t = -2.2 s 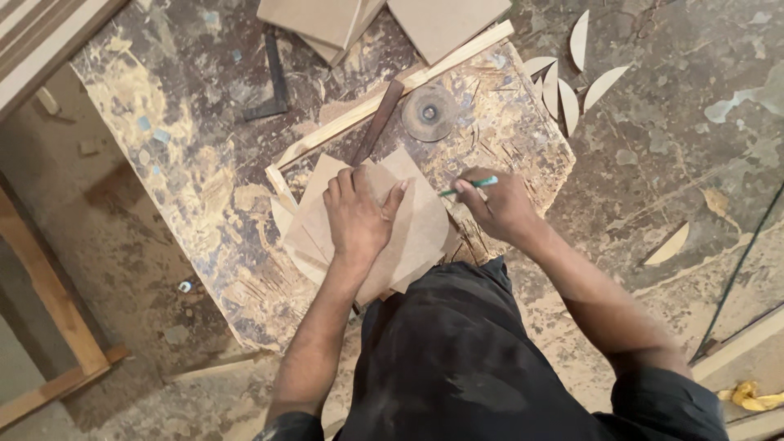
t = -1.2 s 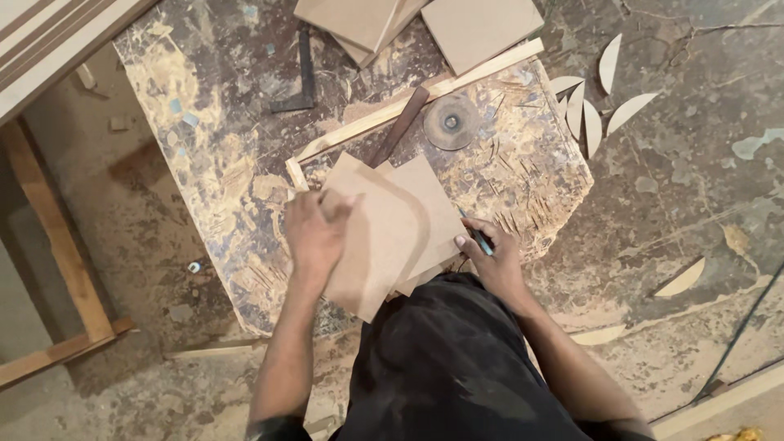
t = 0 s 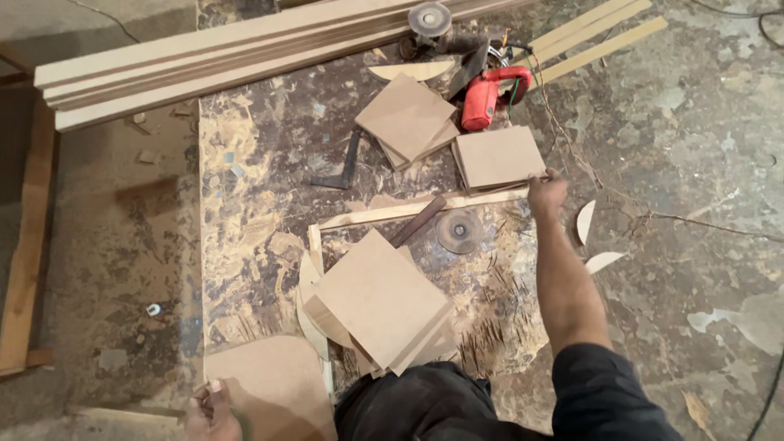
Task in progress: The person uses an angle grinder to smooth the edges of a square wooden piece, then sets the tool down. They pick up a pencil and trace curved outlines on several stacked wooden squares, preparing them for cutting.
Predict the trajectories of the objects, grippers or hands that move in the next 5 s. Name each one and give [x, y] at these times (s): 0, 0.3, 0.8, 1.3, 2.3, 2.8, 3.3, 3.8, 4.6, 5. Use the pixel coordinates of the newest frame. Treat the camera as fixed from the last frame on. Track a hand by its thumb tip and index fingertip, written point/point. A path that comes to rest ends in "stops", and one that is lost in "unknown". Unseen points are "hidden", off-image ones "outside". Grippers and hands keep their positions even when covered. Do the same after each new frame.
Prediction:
green pencil: [544, 179] [514, 227] [442, 288] [447, 296] [469, 310] [435, 236] [433, 237] [437, 234] [434, 233] [443, 248]
wooden template with rounded corner: [270, 392] [284, 380] [383, 305] [386, 310] [401, 311] [402, 309] [405, 308] [408, 305] [407, 307] [399, 308]
square wooden board: [381, 298] [381, 298] [381, 298] [380, 295] [409, 312] hidden hidden hidden hidden hidden
left hand: [217, 375]/[215, 377] [240, 360]/[232, 352] [376, 258]/[364, 246] [345, 307]/[319, 289] [376, 382]/[347, 340] [349, 310]/[333, 284] [354, 311]/[343, 286] [358, 316]/[343, 302] [352, 322]/[341, 301] [344, 307]/[334, 289]
right hand: [531, 160]/[550, 152] [500, 220]/[506, 209] [421, 303]/[435, 267] [416, 349]/[440, 292] [439, 349]/[457, 309] [426, 272]/[428, 245] [428, 266]/[429, 250] [434, 262]/[433, 247] [432, 263]/[431, 248] [427, 266]/[426, 248]

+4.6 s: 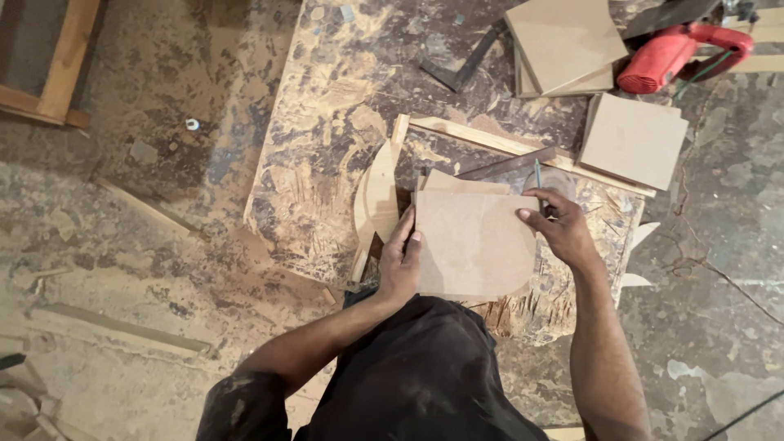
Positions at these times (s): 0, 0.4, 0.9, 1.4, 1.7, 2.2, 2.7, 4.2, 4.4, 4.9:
green pencil: [539, 184] [539, 204] [536, 184] [533, 181] [531, 179] [530, 179] [525, 178] [543, 179] [546, 179] [539, 255]
wooden template with rounded corner: [475, 244] [464, 240] [458, 225] [460, 222] [460, 221] [460, 224] [457, 224] [484, 239] [486, 235] [477, 236]
left hand: [419, 233]/[413, 208] [412, 214]/[406, 191] [415, 195]/[414, 171] [428, 189]/[424, 164] [427, 193]/[421, 169] [419, 194]/[414, 168] [411, 197]/[406, 174] [434, 255]/[416, 226] [439, 256]/[418, 223] [423, 297]/[418, 274]
right hand: [520, 214]/[524, 198] [513, 213]/[520, 194] [512, 213]/[520, 193] [511, 209]/[514, 191] [509, 209]/[511, 192] [507, 206]/[512, 191] [506, 207]/[507, 191] [529, 207]/[529, 192] [532, 206]/[532, 190] [517, 283]/[541, 247]

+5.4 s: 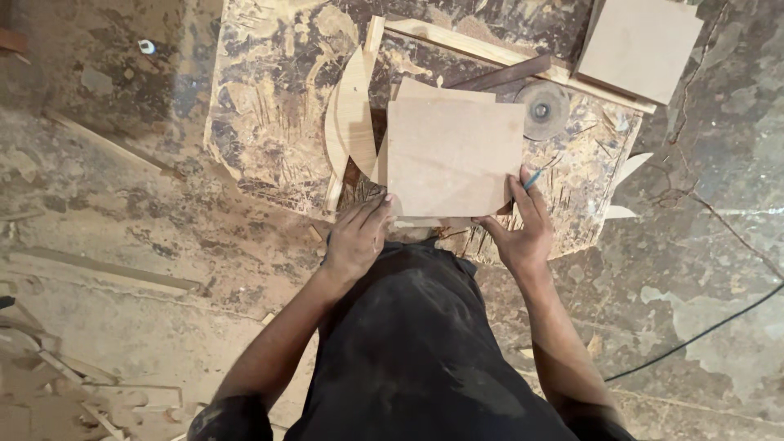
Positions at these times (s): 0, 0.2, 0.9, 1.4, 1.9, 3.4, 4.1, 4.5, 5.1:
green pencil: [532, 180] [531, 180] [536, 176] [540, 180] [495, 176] [466, 185] [520, 138] [513, 131] [504, 137]
wooden template with rounded corner: [453, 158] [453, 157] [456, 155] [461, 153] [460, 151] [451, 156] [438, 156] [430, 155] [425, 155]
left hand: [386, 216]/[389, 197] [390, 213]/[389, 197] [405, 229]/[389, 195] [397, 216]/[395, 197] [408, 221]/[394, 191] [438, 229]/[444, 171] [430, 215]/[459, 167] [434, 212]/[458, 167] [428, 215]/[450, 172]
right hand: [478, 218]/[512, 175] [477, 217]/[513, 175] [475, 214]/[515, 173] [480, 213]/[519, 175] [465, 226]/[482, 179] [451, 215]/[460, 188] [496, 157]/[510, 134] [485, 148]/[502, 131] [481, 158]/[490, 146]

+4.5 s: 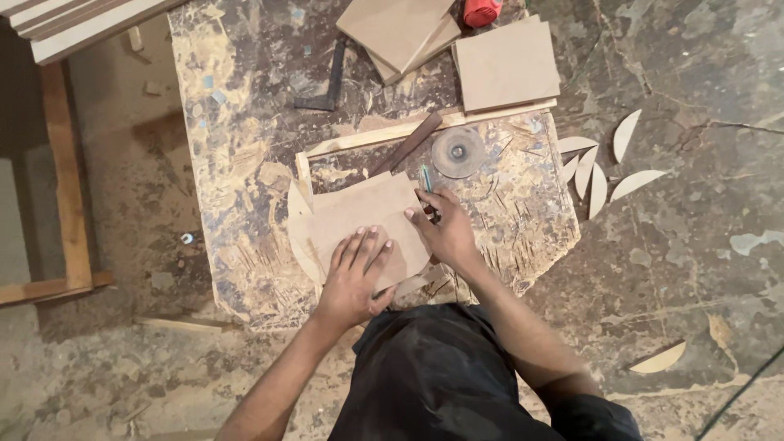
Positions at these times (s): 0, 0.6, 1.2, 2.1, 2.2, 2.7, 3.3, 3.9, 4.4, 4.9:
green pencil: [428, 187] [426, 194] [470, 292] [477, 246] [473, 238] [477, 263] [477, 325] [446, 395] [470, 279] [453, 293]
right hand: [410, 212]/[421, 191] [414, 220]/[421, 206] [454, 288]/[444, 284] [460, 243]/[457, 241] [455, 237]/[453, 235] [457, 255]/[457, 254] [457, 315]/[454, 304] [414, 392]/[444, 385] [450, 273]/[451, 268] [442, 286]/[445, 281]

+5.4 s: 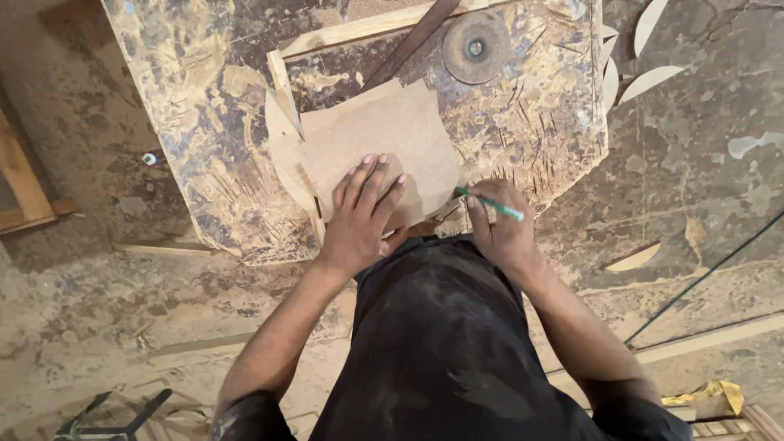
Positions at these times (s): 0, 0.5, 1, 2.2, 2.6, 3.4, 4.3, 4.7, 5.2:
green pencil: [490, 203] [482, 160] [485, 156] [479, 230] [484, 190] [666, 49] [455, 161] [457, 164] [472, 148]
wooden template with rounded corner: [380, 162] [376, 161] [376, 163] [382, 162] [382, 164] [307, 189] [374, 148] [382, 140] [392, 143]
square wooden board: outside outside outside outside outside outside [356, 184] [349, 175] [342, 178]
left hand: [404, 226]/[402, 179] [404, 226]/[401, 177] [401, 227]/[397, 178] [403, 227]/[399, 178] [364, 184]/[281, 136] [249, 201]/[241, 188] [321, 147]/[299, 124] [368, 215]/[320, 167] [381, 221]/[354, 196]
right hand: [472, 195]/[476, 186] [467, 163]/[470, 153] [466, 159]/[468, 154] [463, 225]/[458, 215] [465, 179]/[463, 165] [652, 1]/outside [426, 185]/[439, 142] [429, 198]/[444, 145] [449, 185]/[455, 131]

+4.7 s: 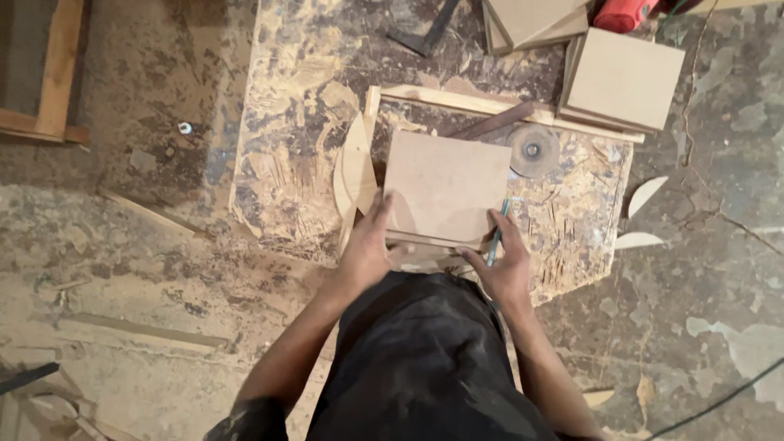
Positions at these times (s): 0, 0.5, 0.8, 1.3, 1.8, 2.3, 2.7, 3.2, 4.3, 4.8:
green pencil: [499, 232] [517, 223] [527, 217] [536, 156] [525, 146] [526, 146] [529, 146] [532, 179] stops
wooden template with rounded corner: [447, 187] [452, 194] [453, 192] [453, 190] [456, 191] [455, 192] [459, 190] stops
square wooden board: [446, 194] [435, 193] [430, 190] [438, 193] [444, 195] [442, 195] [439, 195] hidden hidden hidden
left hand: [410, 244]/[389, 188] [413, 255]/[401, 223] [416, 252]/[403, 220] [400, 190]/[384, 155] [404, 164]/[398, 155] [408, 163]/[399, 151] [409, 164]/[398, 151] [417, 207]/[400, 188] [423, 221]/[396, 194] [413, 247]/[405, 225]
right hand: [463, 251]/[494, 212] [485, 246]/[507, 205] [492, 227]/[512, 199] [505, 157]/[519, 135] [493, 149]/[500, 139] [492, 145]/[497, 139] [501, 145]/[509, 132] [513, 167]/[515, 159] [513, 163]/[516, 158] [514, 166]/[514, 166]

